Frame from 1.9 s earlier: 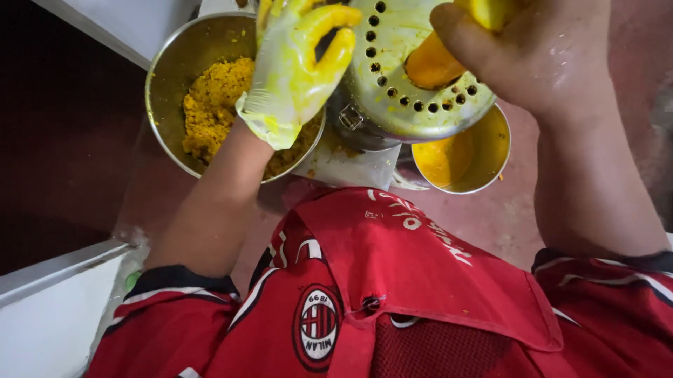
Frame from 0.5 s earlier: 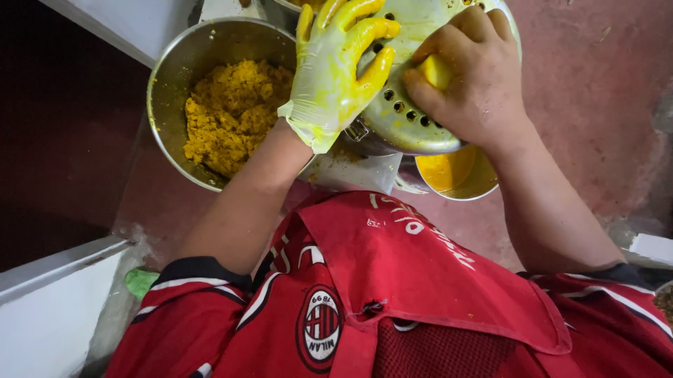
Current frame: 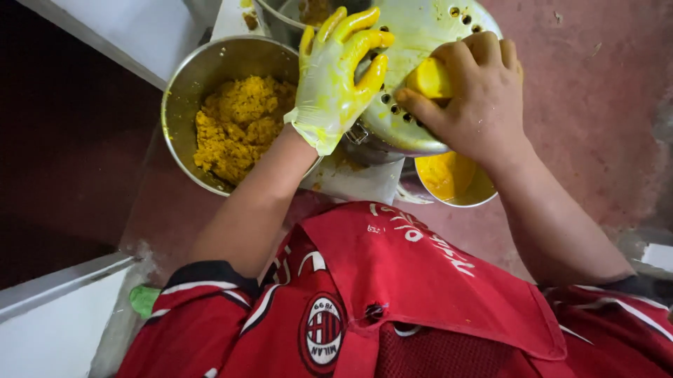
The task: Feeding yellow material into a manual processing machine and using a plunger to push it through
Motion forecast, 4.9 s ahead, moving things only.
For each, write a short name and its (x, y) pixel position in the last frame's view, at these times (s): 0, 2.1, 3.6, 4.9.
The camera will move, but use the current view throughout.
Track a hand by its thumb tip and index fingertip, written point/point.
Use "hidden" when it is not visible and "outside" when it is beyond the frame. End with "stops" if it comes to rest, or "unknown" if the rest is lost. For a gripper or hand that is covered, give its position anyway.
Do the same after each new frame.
yellow-stained cylindrical plunger: (429, 80) hidden (438, 36) (523, 28)
left hand: (381, 61)/(387, 42) (264, 113)/(254, 99) (286, 162)/(291, 100) (351, 66)/(352, 43)

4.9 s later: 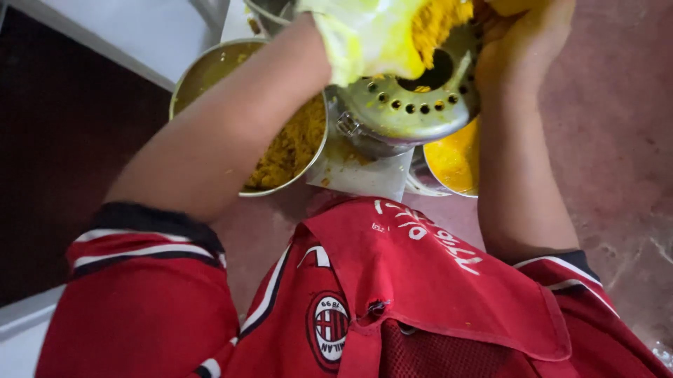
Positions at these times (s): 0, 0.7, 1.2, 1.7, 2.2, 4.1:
handful of yellow pulp: (436, 26) (454, 39) (422, 55) (435, 59) (433, 55) (436, 67)
left hand: (341, 61)/(341, 39) (437, 70)/(446, 53) (430, 121)/(403, 9) (440, 96)/(448, 42) (450, 129)/(448, 67) (461, 89)/(438, 45)
right hand: outside outside/(512, 4) outside/(528, 14) outside outside outside/(530, 5)

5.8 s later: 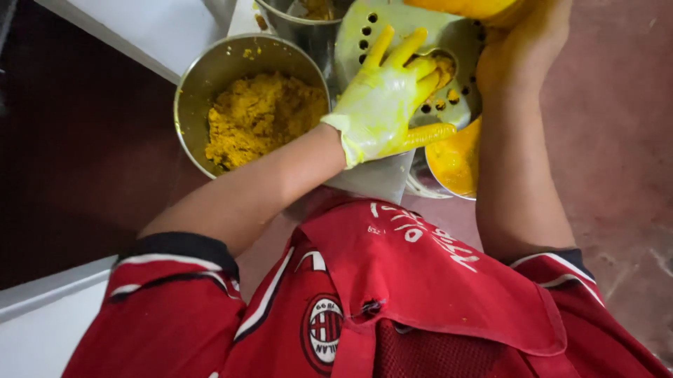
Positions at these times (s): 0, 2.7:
left hand: (449, 131)/(450, 70) (381, 23)/(382, 29)

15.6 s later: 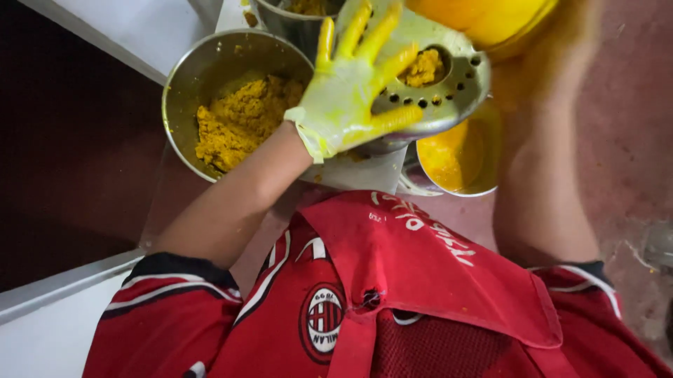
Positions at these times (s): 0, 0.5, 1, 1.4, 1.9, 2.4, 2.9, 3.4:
yellow-stained cylindrical plunger: (484, 16) (451, 30) (423, 41) (412, 52) (436, 54) (409, 47) (439, 35) (464, 30)
left hand: (417, 111)/(414, 46) (357, 46)/(361, 12) outside (315, 6)/outside (325, 21)/outside (338, 37)/(351, 9) (388, 9)/outside (415, 50)/(413, 50)

